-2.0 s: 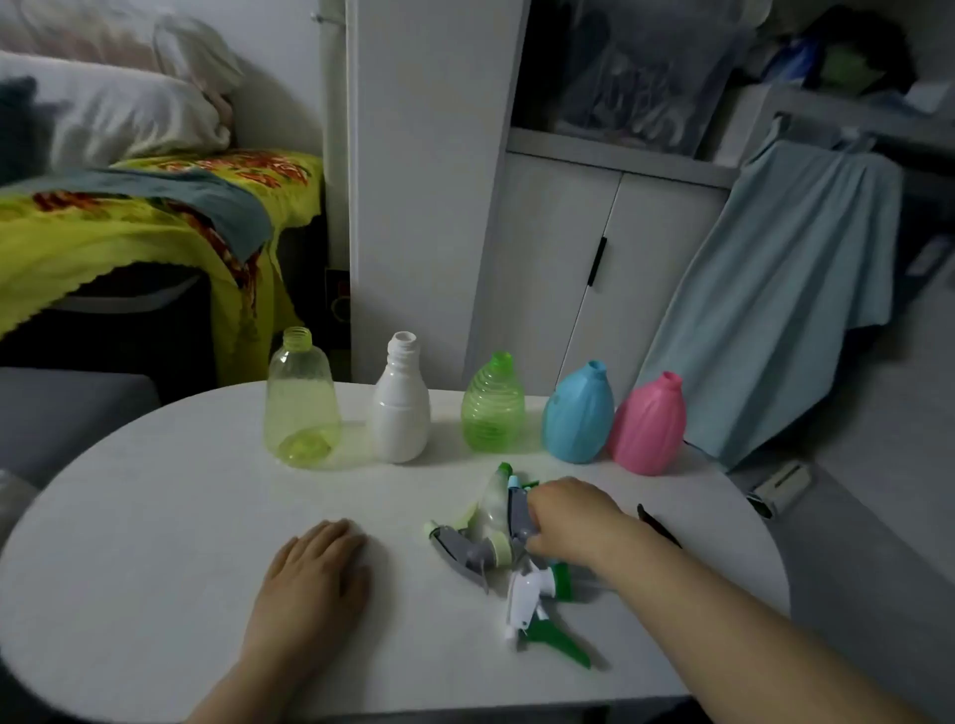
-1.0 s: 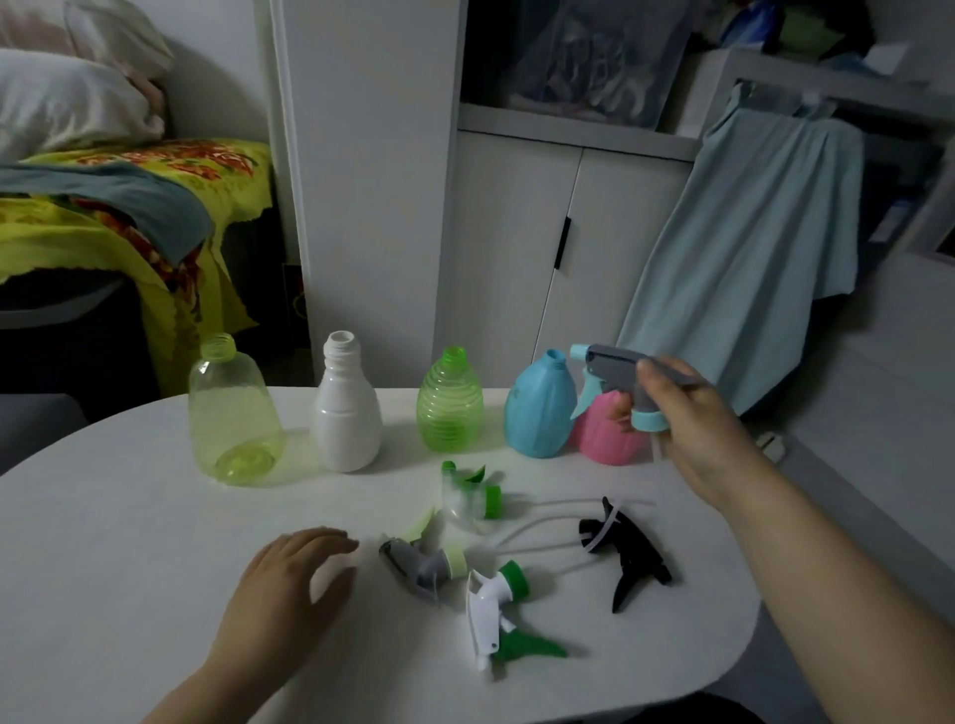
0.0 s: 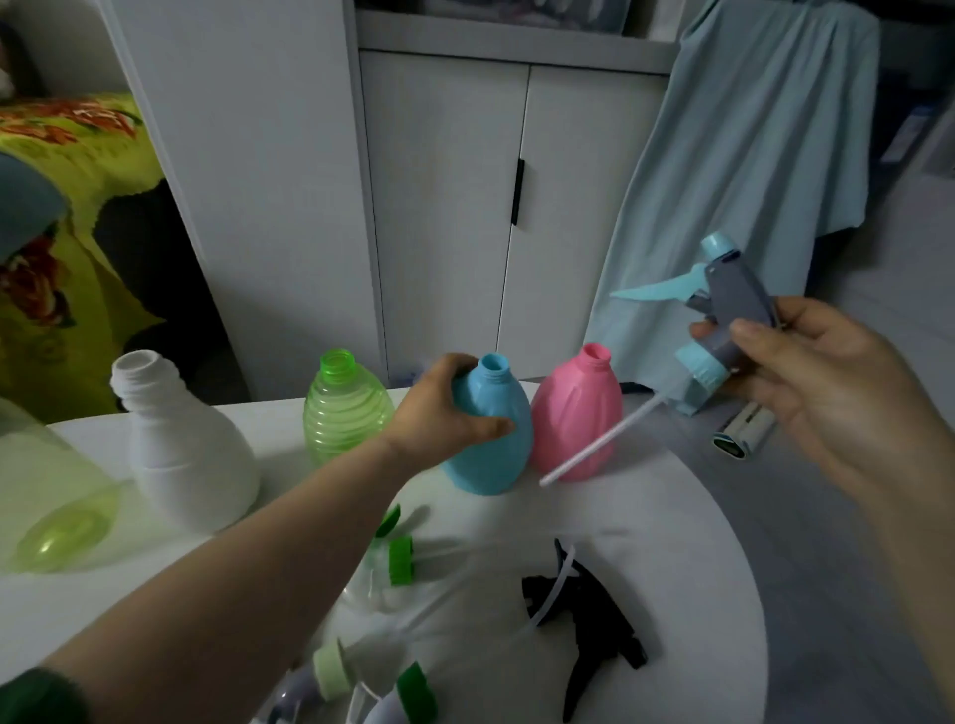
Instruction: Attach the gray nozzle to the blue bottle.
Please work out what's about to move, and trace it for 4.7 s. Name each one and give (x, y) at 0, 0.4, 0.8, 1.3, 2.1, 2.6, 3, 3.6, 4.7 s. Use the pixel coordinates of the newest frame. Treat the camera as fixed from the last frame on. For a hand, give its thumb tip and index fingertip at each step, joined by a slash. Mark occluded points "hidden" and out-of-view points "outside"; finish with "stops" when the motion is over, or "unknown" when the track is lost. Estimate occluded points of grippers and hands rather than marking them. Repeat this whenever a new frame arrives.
blue bottle: (489, 428) (455, 479) (452, 490) (454, 491) (455, 494) (456, 491) (455, 492) (452, 491) (467, 487)
gray nozzle with blue trigger: (730, 303) (713, 205) (497, 254) (429, 369) (427, 370) (458, 386) (469, 412) (415, 373) (464, 369)
left hand: (509, 421)/(483, 361) (467, 476)/(445, 407) (468, 493)/(441, 417) (467, 492)/(438, 415) (467, 496)/(437, 419) (463, 494)/(434, 417) (465, 494)/(433, 418) (465, 495)/(433, 417) (470, 521)/(446, 422)
right hand: (727, 320)/(725, 312) (697, 229)/(714, 205) (492, 283)/(499, 251) (429, 420)/(427, 391) (413, 408)/(414, 344) (463, 395)/(424, 380) (406, 402)/(461, 425) (406, 396)/(456, 402) (443, 438)/(436, 404)

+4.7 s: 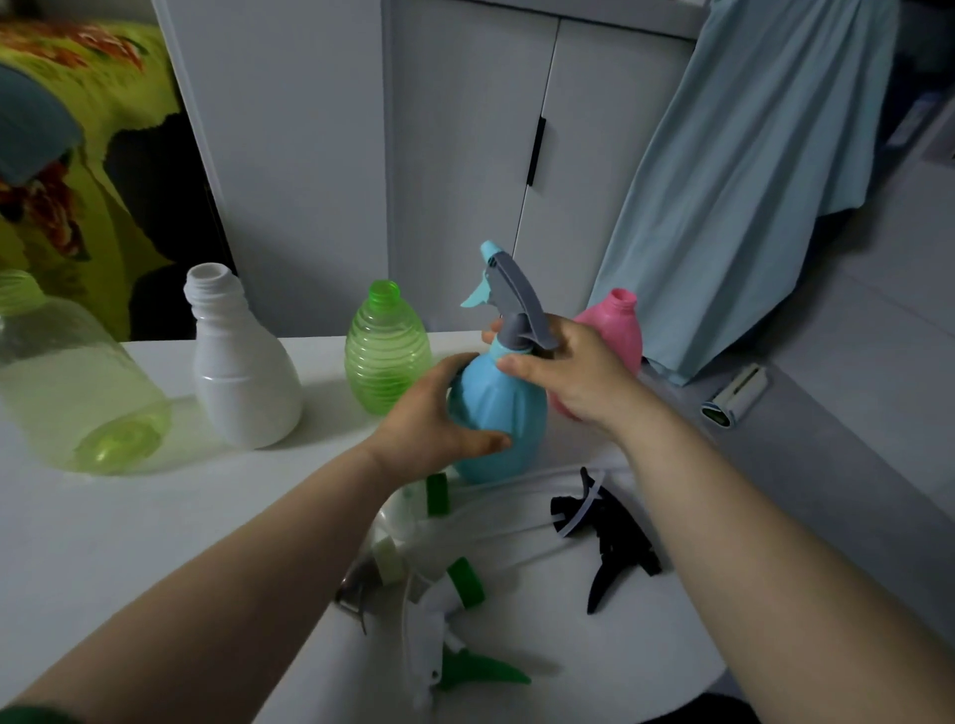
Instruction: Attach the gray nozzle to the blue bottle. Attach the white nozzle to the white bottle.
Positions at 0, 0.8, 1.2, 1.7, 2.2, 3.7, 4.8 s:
blue bottle: (498, 417) (491, 416) (501, 369) (488, 356) (487, 357) (479, 362) (479, 362)
gray nozzle with blue trigger: (512, 299) (508, 300) (547, 258) (511, 248) (509, 250) (494, 229) (494, 229)
translucent white nozzle with green trigger: (416, 503) (416, 503) (416, 503) (416, 503) (416, 503) (395, 484) (443, 217)
left hand: (507, 441)/(484, 354) (507, 444)/(487, 355) (454, 456)/(432, 369) (303, 512)/(316, 483) (300, 513)/(321, 490) (295, 528)/(292, 499) (227, 367)/(167, 317)
right hand: (488, 362)/(483, 332) (477, 355)/(487, 323) (510, 302)/(519, 282) (486, 285)/(498, 275) (483, 295)/(496, 277) (418, 513)/(407, 469) (428, 235)/(421, 223)

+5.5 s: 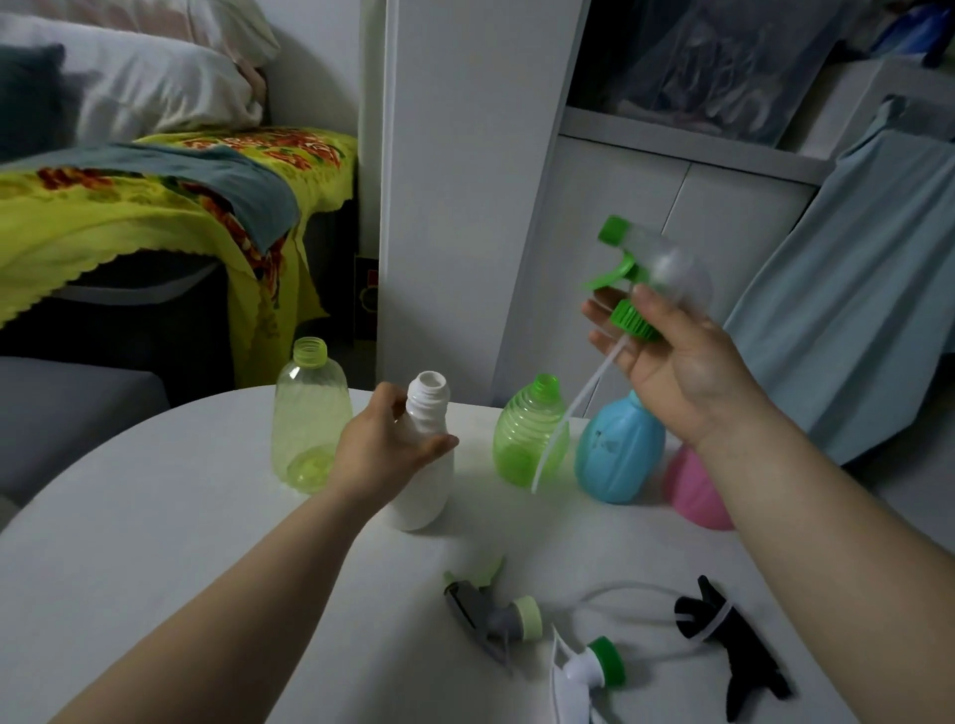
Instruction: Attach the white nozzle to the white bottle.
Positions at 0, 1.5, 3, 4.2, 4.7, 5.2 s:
white bottle: (419, 463) (424, 494) (429, 500) stops
translucent white nozzle with green trigger: (652, 273) (428, 362) (424, 372) (453, 373) stops
left hand: (453, 433)/(411, 406) (445, 494)/(410, 453) (443, 508)/(433, 435) (456, 503)/(427, 435) stops
right hand: (623, 286)/(621, 274) (429, 416)/(428, 378) (418, 427)/(448, 407) (434, 424)/(452, 393) (432, 418)/(452, 393) (432, 420)/(440, 401)

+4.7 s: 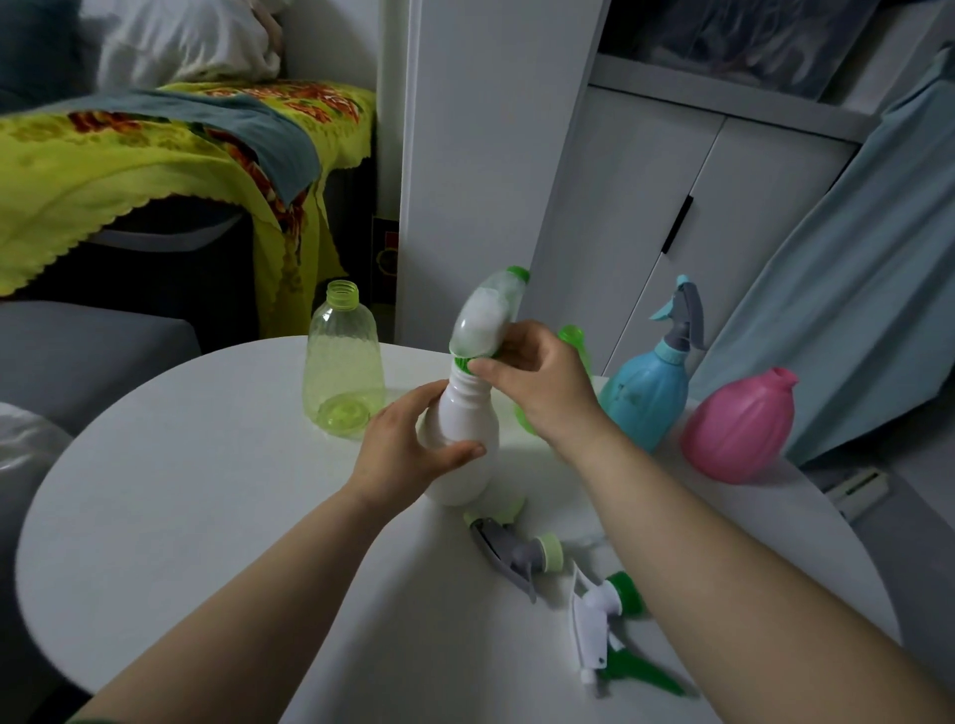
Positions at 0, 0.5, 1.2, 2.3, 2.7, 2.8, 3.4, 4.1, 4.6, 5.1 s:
white bottle: (461, 439) (460, 438) (463, 438) (464, 436) (475, 438) (473, 439) (452, 410) (464, 369) stops
translucent white nozzle with green trigger: (485, 316) (483, 315) (489, 316) (498, 318) (509, 324) (501, 323) (460, 299) (484, 267) stops
left hand: (482, 443)/(456, 378) (481, 445)/(458, 381) (480, 447)/(462, 381) (490, 455)/(468, 380) (485, 467)/(472, 382) (482, 468)/(472, 384) (473, 435)/(436, 367) (490, 389)/(442, 340) (474, 438)/(435, 389) (369, 564)/(385, 533)
right hand: (462, 359)/(483, 334) (462, 360)/(471, 342) (456, 356)/(467, 340) (460, 354)/(467, 352) (471, 369)/(474, 344) (465, 370)/(467, 345) (553, 414)/(546, 409) (560, 478)/(566, 469) (604, 456)/(602, 438) (528, 558)/(527, 493)

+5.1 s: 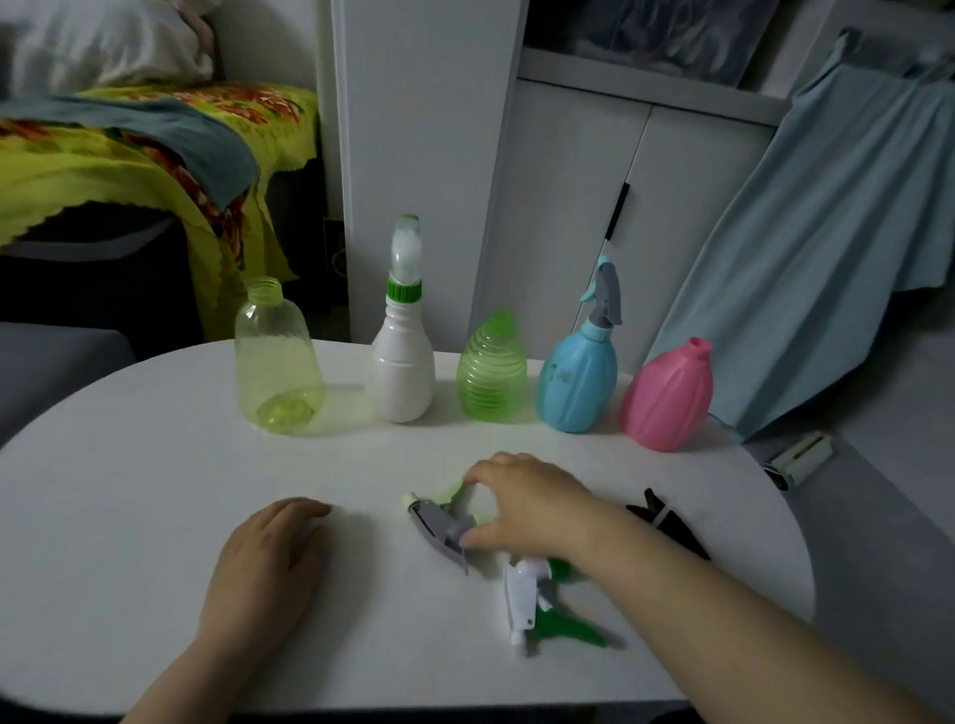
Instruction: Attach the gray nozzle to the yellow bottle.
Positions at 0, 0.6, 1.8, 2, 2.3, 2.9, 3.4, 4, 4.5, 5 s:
translucent yellow bottle: (278, 361) (278, 361) (290, 353) (298, 381) (312, 458) (382, 482) (418, 474) (422, 474) (430, 472) (430, 474)
gray nozzle with pale yellow trigger: (445, 527) (442, 482) (526, 295) (536, 277) (590, 194) (564, 232) (432, 335) (415, 339) (416, 344) (423, 334)
left hand: (307, 554)/(323, 523) (314, 551)/(325, 521) (316, 347)/(249, 292) (323, 378)/(271, 326) (340, 471)/(292, 406) (408, 503)/(367, 433) (445, 499)/(407, 430) (450, 495)/(406, 419) (455, 492)/(415, 415) (449, 489)/(426, 399)
right hand: (459, 533)/(461, 473) (475, 477)/(455, 456) (503, 302)/(496, 312) (513, 289)/(501, 295) (578, 211)/(551, 222) (537, 265)/(526, 261) (430, 395)/(413, 366) (418, 400)/(419, 384) (418, 399)/(419, 385) (410, 405)/(428, 384)

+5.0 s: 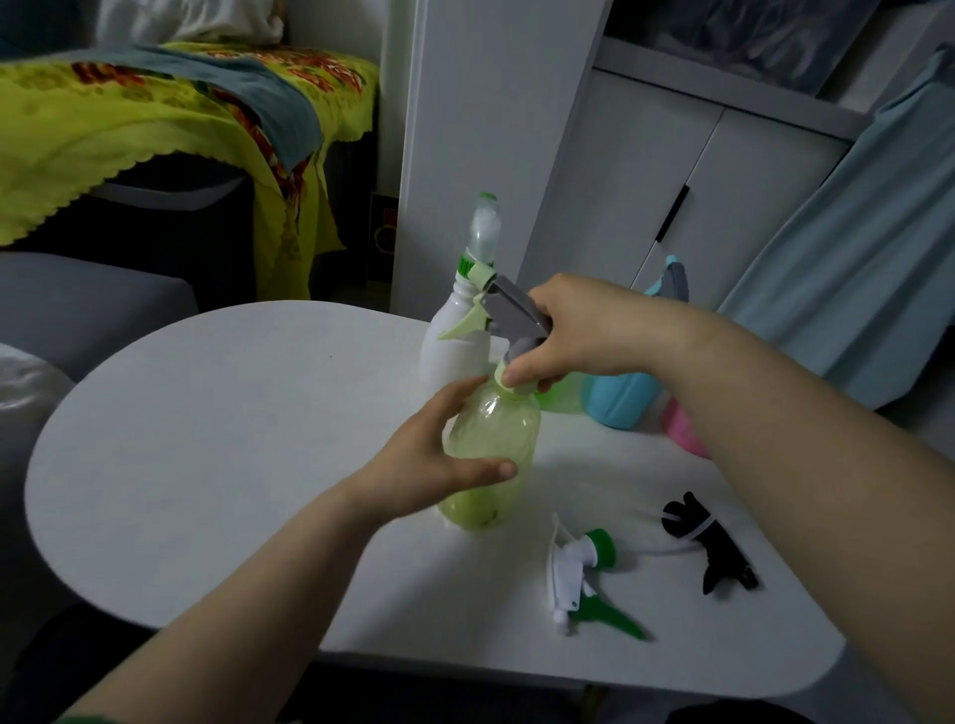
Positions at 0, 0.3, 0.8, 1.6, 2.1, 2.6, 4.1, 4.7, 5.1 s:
translucent yellow bottle: (489, 449) (507, 449) (516, 450) (521, 444) (520, 444) (517, 442) (512, 448) stops
gray nozzle with pale yellow trigger: (512, 311) (523, 318) (534, 320) (538, 314) (539, 315) (539, 313) (547, 319) stops
left hand: (513, 464)/(495, 376) (534, 464)/(494, 385) (545, 461)/(502, 383) (553, 455)/(502, 377) (555, 456)/(503, 377) (553, 455)/(503, 381) (526, 453)/(535, 380) (531, 455)/(511, 379) (530, 458)/(513, 381)
right hand: (491, 378)/(511, 360) (511, 380)/(526, 367) (516, 383)/(532, 365) (520, 372)/(534, 353) (520, 385)/(545, 371) (504, 374)/(530, 376) (523, 384)/(525, 352) (504, 376)/(547, 349) (520, 386)/(545, 358)

